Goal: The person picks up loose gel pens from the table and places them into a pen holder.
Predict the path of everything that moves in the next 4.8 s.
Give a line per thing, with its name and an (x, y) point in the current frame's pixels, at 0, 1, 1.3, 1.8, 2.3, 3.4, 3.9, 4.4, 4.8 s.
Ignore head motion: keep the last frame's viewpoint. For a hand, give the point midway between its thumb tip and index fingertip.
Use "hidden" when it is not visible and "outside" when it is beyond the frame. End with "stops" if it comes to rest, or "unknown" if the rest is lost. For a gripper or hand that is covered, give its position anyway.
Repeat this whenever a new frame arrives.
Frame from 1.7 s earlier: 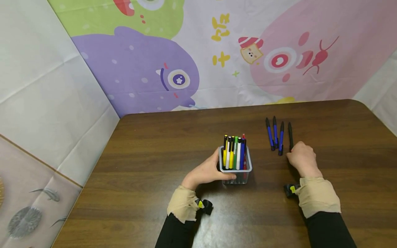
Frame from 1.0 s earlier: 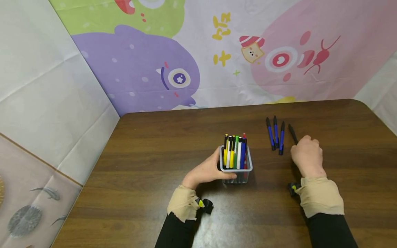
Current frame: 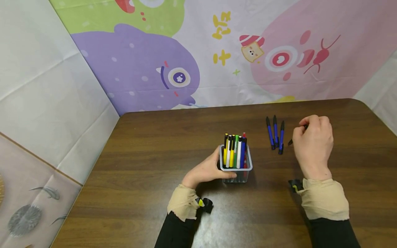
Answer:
black gel pen: (293, 140) (274, 138) (263, 137) (252, 150) (247, 153) stops
right hand: (298, 126) (292, 115) (279, 117) (255, 126) (246, 131) (243, 135) (243, 134) (265, 128) (274, 137)

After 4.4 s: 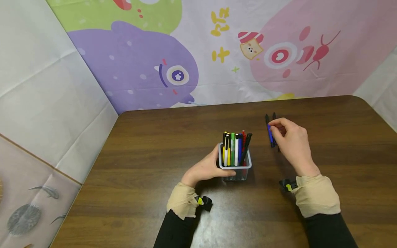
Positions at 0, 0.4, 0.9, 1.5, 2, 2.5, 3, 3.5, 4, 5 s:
blue gel pen: (281, 129) (281, 129) (281, 129) (283, 133) (283, 133) (286, 136) (288, 136) (293, 131) (290, 123) (253, 146)
right hand: (264, 126) (273, 135) (270, 144) (275, 148) (274, 145) (277, 149) (286, 144) (296, 131) (301, 110) (257, 125)

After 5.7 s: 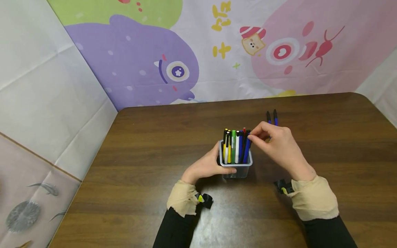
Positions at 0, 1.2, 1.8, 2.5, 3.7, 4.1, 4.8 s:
blue gel pen: (275, 120) (275, 120) (275, 120) (277, 127) (282, 135) (287, 130) (283, 129)
right hand: (246, 137) (256, 128) (270, 135) (273, 142) (287, 145) (293, 132) (304, 115)

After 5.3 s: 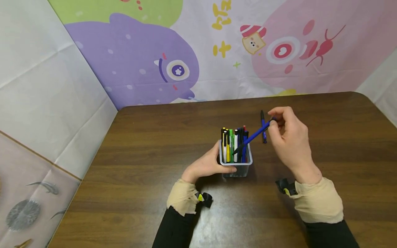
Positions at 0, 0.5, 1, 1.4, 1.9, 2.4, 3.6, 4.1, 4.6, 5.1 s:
blue gel pen: (254, 136) (246, 145) (243, 147) stops
blue gel pen: (264, 127) (264, 127) (264, 127) (264, 127) (264, 127) (264, 127) (270, 133) (275, 132) (278, 130) (274, 131)
right hand: (268, 117) (244, 131) (241, 133) (247, 131) (263, 132) (255, 143) (269, 147) (279, 131) (287, 117) (291, 109)

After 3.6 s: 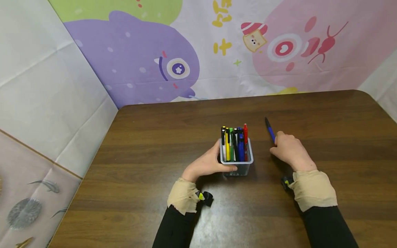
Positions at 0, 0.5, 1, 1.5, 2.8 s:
blue gel pen: (271, 132) (278, 131) (281, 129) (277, 129) (246, 148)
right hand: (270, 145) (280, 130) (288, 115) (292, 107) (233, 140)

